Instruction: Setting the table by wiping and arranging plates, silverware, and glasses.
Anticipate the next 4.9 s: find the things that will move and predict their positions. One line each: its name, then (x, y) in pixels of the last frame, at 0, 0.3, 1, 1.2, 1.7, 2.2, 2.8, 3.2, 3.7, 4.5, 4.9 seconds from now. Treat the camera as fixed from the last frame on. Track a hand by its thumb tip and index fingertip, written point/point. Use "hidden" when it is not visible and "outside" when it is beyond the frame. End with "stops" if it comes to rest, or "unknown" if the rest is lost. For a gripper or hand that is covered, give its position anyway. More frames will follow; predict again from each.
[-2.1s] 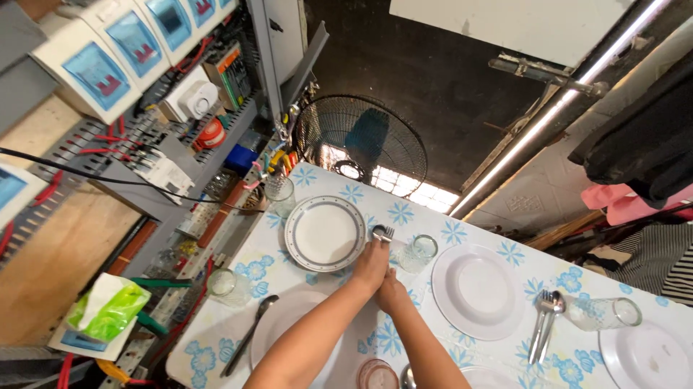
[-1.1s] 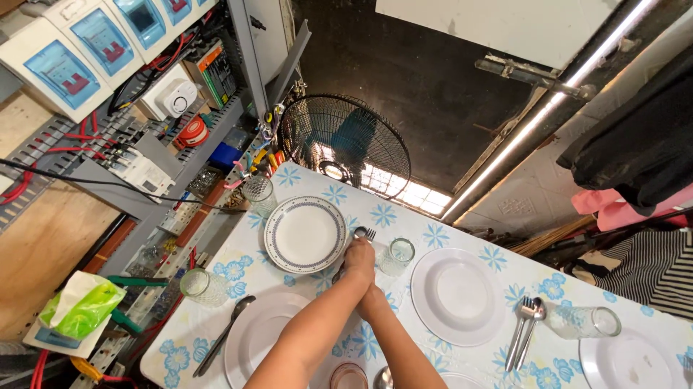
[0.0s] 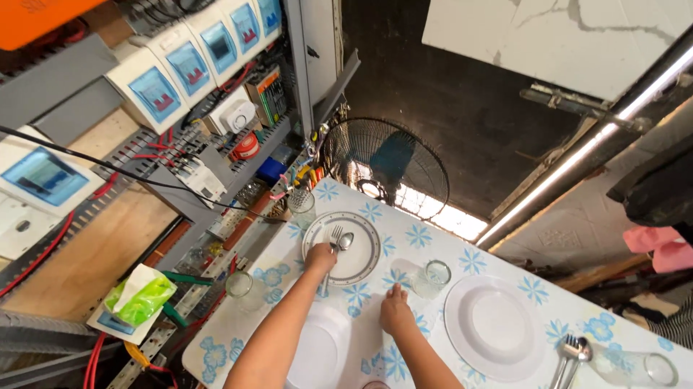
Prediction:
steel fork: (332, 249) (334, 253) (325, 229) (331, 233) (341, 242) (357, 248) stops
steel spoon: (338, 253) (339, 257) (353, 253) stops
left hand: (337, 256)/(334, 255) (340, 257)/(333, 256) (316, 239)/(320, 235) (326, 240)/(327, 237) (339, 254)/(334, 248) (381, 282)/(381, 277) (369, 280)/(368, 275) (399, 281)/(399, 275) (419, 296)/(458, 287) (438, 302)/(420, 269) (435, 308)/(415, 273)
right hand: (389, 311)/(392, 291) (388, 311)/(391, 290) (389, 313)/(389, 289) (390, 315)/(390, 291) (391, 315)/(391, 290) (404, 325)/(394, 303) (451, 366)/(437, 345) (441, 360)/(427, 341) (442, 366)/(424, 345) (433, 362)/(423, 345) (441, 374)/(430, 353)

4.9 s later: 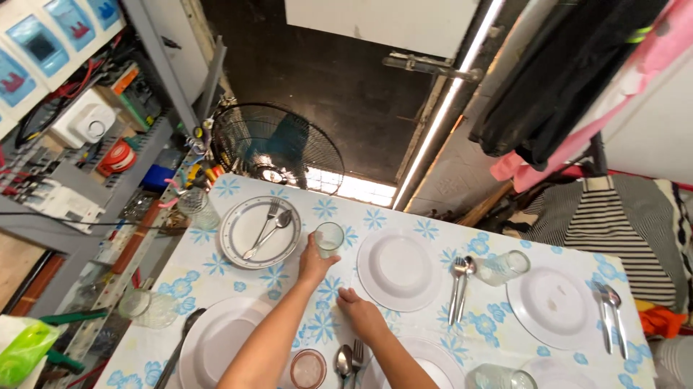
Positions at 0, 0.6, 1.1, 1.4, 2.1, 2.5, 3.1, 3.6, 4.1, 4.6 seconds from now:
deep plate with pink roses: (400, 269) (400, 269) (398, 263) (397, 250) (395, 271) (396, 267) (390, 266) stops
steel fork: (456, 289) (456, 289) (456, 289) (456, 289) (456, 289) (456, 289) (455, 267) (450, 265) (421, 286) (399, 285)
steel spoon: (466, 287) (466, 287) (466, 287) (466, 287) (466, 287) (466, 287) (465, 267) (463, 267) (427, 270) (358, 278)
left hand: (339, 257)/(315, 232) (367, 303)/(355, 269) (358, 311)/(361, 271) (352, 301)/(352, 269) (343, 300)/(339, 273) (345, 303)/(342, 273) (339, 312)/(338, 276) (337, 311)/(336, 275) (368, 288)/(363, 291) (364, 279)/(369, 280)
right hand: (354, 311)/(342, 298) (432, 297)/(436, 296) (435, 288)/(431, 290) (433, 261)/(430, 263) (395, 321)/(388, 306) (399, 319)/(394, 309) (454, 275)/(465, 274) (458, 279)/(460, 278) (423, 282)/(428, 280) (399, 287)/(402, 288)

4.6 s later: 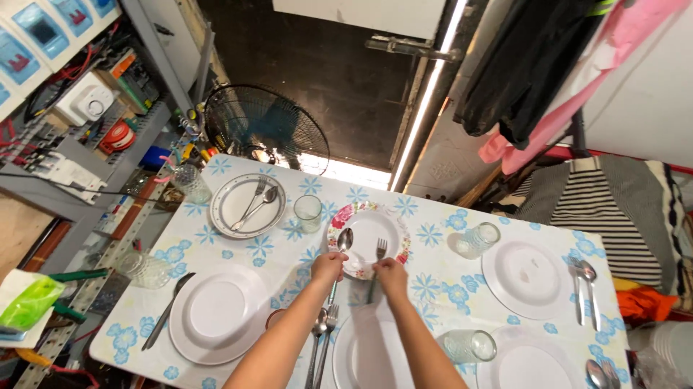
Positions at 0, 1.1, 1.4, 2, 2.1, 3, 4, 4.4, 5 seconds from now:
steel fork: (378, 264) (368, 241) stops
steel spoon: (340, 257) (355, 245) stops
clear textured drinking glass: (476, 240) (476, 240) (476, 240) (476, 240) (476, 240) (483, 236) (449, 230) (467, 239) (469, 233)
left hand: (344, 256)/(349, 258) (350, 248)/(348, 242) (343, 239)/(342, 240) (340, 248)/(343, 245) (347, 249)/(350, 247) (466, 257)/(482, 243) (445, 249)/(420, 228) (458, 255)/(438, 226) (467, 282)/(457, 282)
right hand: (376, 264)/(379, 265) (392, 247)/(409, 247) (399, 247)/(407, 252) (426, 246)/(428, 247) (432, 253)/(432, 254) (515, 275)/(503, 270) (529, 304)/(518, 301) (505, 282)/(501, 271) (547, 283)/(559, 287)

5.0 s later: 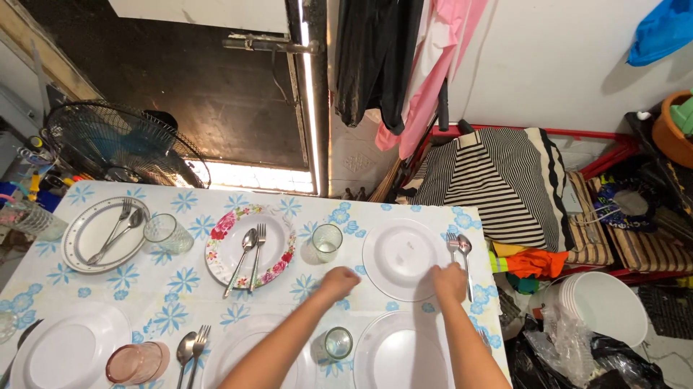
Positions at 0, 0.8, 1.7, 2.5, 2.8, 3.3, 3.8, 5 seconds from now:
deep plate with purple flowers: (406, 258) (405, 237) (390, 256) stops
steel fork: (453, 251) (453, 251) (453, 251) (454, 241) (377, 247) (374, 253) (381, 269) (381, 269)
steel spoon: (467, 263) (467, 263) (467, 263) (467, 263) (467, 263) (467, 263) (454, 248) (392, 250)
left hand: (360, 279)/(355, 280) (367, 275)/(362, 260) (359, 280)/(363, 270) (356, 278)/(361, 269) (351, 275)/(357, 264) (352, 279)/(361, 266) (350, 279)/(357, 267) (344, 273)/(350, 263)
right hand: (433, 267)/(446, 268) (438, 236)/(444, 234) (390, 294)/(390, 291) (444, 258)/(450, 253) (380, 266)/(381, 260) (375, 266)/(378, 265) (450, 255)/(462, 254) (393, 258)/(395, 258)

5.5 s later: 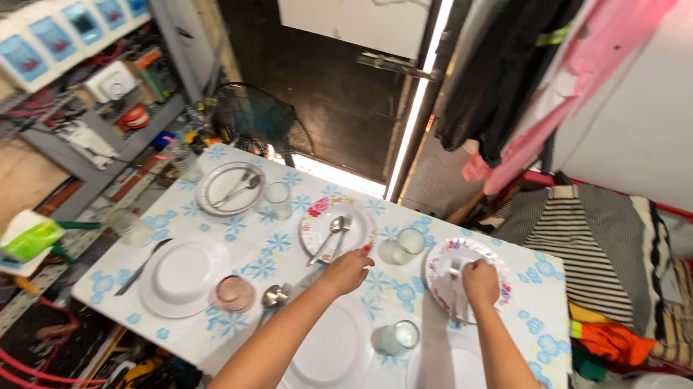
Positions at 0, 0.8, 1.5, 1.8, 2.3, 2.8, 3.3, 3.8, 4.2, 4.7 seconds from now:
steel spoon: (475, 284) (487, 293) stops
deep plate with pink and purple floral rim: (184, 274) (184, 274) (184, 274) (200, 286) (194, 280) (193, 251) (200, 286) (191, 289) (198, 287) (189, 288)
steel spoon: (144, 265) (144, 265) (144, 265) (144, 265) (144, 265) (144, 265) (144, 265) (160, 265) (155, 261) (180, 274)
steel fork: hidden hidden hidden hidden hidden hidden hidden (152, 271) (150, 266) (175, 294)
left hand: (366, 272)/(372, 266) (190, 294)/(199, 285) (170, 322)/(186, 290) (190, 321)/(217, 298) (180, 325)/(204, 301) (145, 251)/(147, 236) (165, 291)/(162, 283) (144, 280)/(144, 270) (137, 276)/(137, 273) (168, 286)/(175, 279)
right hand: (470, 265)/(472, 267) (323, 267)/(312, 267) (234, 282)/(226, 277) (229, 284)/(222, 280) (233, 307)/(243, 282) (202, 280)/(210, 267) (183, 313)/(188, 309) (204, 310)/(206, 308) (215, 311)/(226, 301) (182, 283)/(191, 287)

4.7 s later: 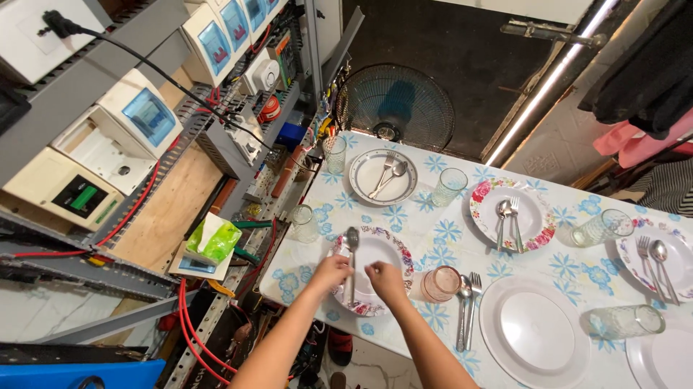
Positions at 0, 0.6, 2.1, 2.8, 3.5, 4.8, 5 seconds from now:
steel spoon: (352, 257) (351, 259) (349, 277) stops
steel fork: (353, 277) (369, 276) (359, 288) stops
left hand: (352, 269)/(352, 263) (350, 270)/(347, 267) (512, 355)/(514, 352) outside/(560, 365) outside/(585, 360) (459, 330)/(454, 325) (462, 336)/(458, 331)
right hand: (369, 267)/(373, 271) (368, 269)/(371, 273) (616, 384)/(609, 380) (577, 376)/(573, 371) (577, 350)/(578, 353) outside/(541, 372) outside/(538, 368)

